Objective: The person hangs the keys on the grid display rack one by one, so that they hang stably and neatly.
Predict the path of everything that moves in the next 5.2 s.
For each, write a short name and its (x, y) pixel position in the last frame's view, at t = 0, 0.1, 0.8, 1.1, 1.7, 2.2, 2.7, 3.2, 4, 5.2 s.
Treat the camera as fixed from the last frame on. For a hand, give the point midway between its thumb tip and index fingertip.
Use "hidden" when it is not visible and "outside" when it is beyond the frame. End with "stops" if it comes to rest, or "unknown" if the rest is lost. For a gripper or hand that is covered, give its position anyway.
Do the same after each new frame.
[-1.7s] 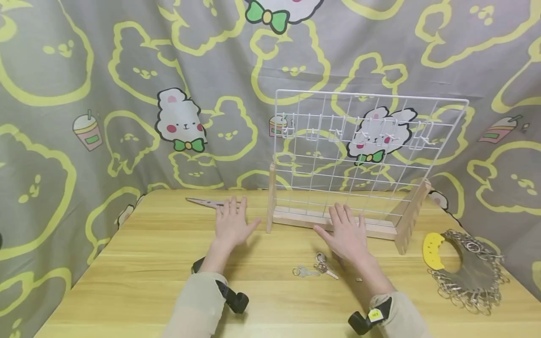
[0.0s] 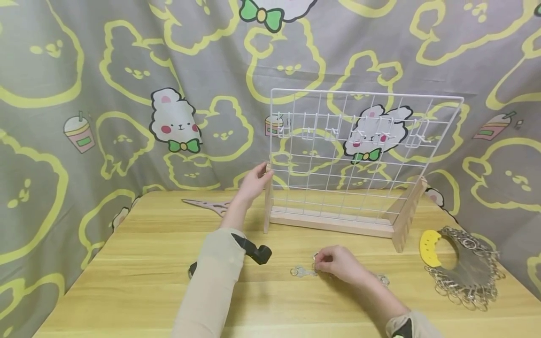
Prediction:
brass key with ring: (322, 270) (322, 269) (314, 216) (302, 191) (280, 159) (281, 147) stops
right hand: (316, 269) (317, 264) (316, 207) (303, 179) (283, 146) (281, 134) (282, 133) (291, 144) (315, 203) (295, 272)

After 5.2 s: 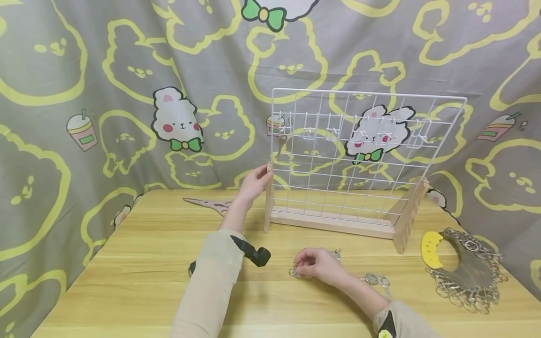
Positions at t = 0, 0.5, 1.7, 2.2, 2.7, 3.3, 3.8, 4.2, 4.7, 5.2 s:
silver key with ring: (298, 272) (296, 273) (308, 221) (306, 193) (306, 162) (307, 149) (307, 146) stops
right hand: (296, 272) (293, 280) (313, 213) (311, 178) (308, 152) (311, 137) (312, 132) (312, 134) (315, 143) (326, 173)

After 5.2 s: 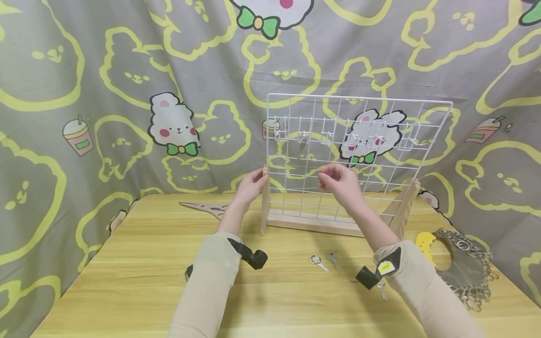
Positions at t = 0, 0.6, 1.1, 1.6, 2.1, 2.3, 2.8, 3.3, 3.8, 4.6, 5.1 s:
shiny silver key with ring: (318, 262) (318, 262) (318, 262) (318, 262) (316, 261) (316, 260) (316, 262) (317, 267) (325, 247) (328, 205) (324, 185)
right hand: (320, 175) (323, 228) (323, 246) (319, 259) (317, 266) (318, 267) (321, 259) (322, 255) (326, 236) (331, 193) (329, 169)

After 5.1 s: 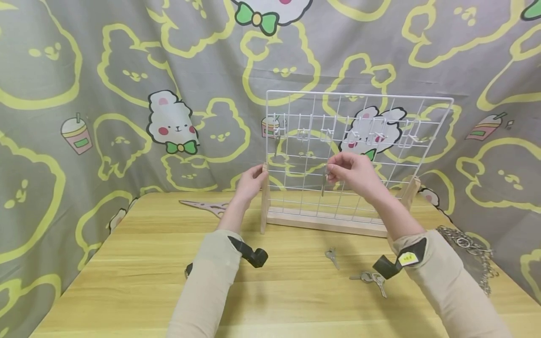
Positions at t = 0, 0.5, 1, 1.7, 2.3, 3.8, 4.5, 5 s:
shiny silver key with ring: (324, 183) (328, 160) (330, 152) (328, 148) stops
right hand: (329, 167) (331, 150) (333, 140) (334, 135) (334, 136) (333, 141) (340, 173) (342, 224)

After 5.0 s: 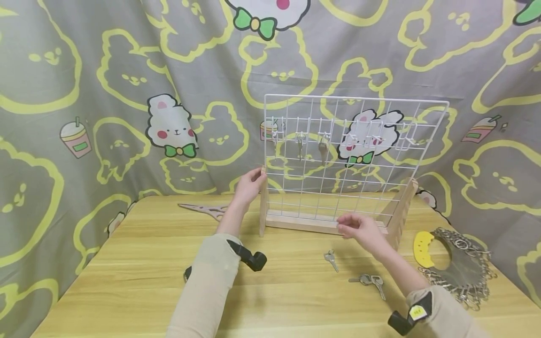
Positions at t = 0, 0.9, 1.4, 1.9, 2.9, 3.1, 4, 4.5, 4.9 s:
dark gray key with ring: (331, 259) (331, 260) (333, 260) (336, 254) (351, 201) (352, 191) (352, 158) (352, 155) (352, 153)
right hand: (340, 226) (332, 253) (335, 252) (340, 244) (355, 188) (357, 179) (358, 148) (359, 142) (359, 141)

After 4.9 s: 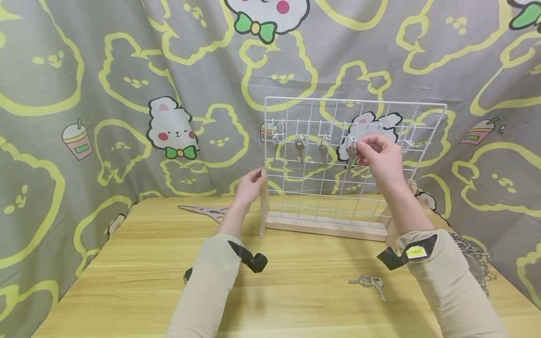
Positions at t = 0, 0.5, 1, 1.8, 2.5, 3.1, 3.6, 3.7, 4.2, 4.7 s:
round-headed silver key with ring: (362, 281) (362, 281) (362, 281) (362, 281) (360, 280) (360, 275) (357, 264) (358, 262) (358, 248) (361, 217)
right hand: (358, 143) (354, 150) (354, 176) (366, 241) (364, 278) (365, 279) (365, 267) (365, 263) (365, 242) (367, 206)

